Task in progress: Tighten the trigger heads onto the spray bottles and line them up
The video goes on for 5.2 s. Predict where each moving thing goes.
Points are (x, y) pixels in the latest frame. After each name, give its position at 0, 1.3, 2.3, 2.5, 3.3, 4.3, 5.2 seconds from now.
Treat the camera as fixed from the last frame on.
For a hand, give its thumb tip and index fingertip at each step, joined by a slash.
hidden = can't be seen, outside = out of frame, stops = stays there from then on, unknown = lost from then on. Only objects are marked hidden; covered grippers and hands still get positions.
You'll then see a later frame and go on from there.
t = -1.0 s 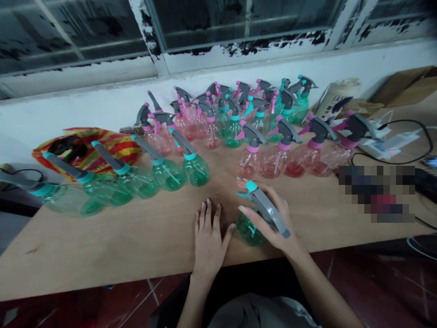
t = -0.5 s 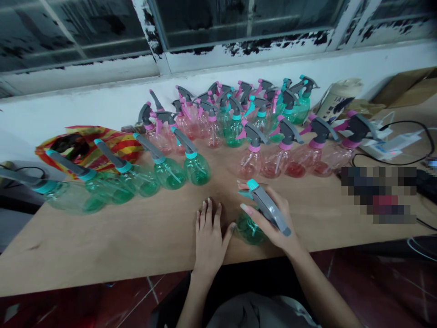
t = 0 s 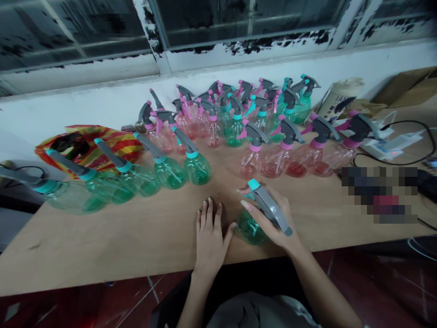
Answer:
green spray bottle with grey and teal trigger head: (257, 219) (258, 218) (255, 215) (255, 214) (257, 211) (222, 161) (221, 160)
right hand: (245, 205)/(243, 196) (246, 205)/(241, 189) (239, 207)/(237, 189) (237, 216)/(240, 191) (252, 226)/(264, 206) (213, 162)/(227, 154) (247, 160)/(265, 148)

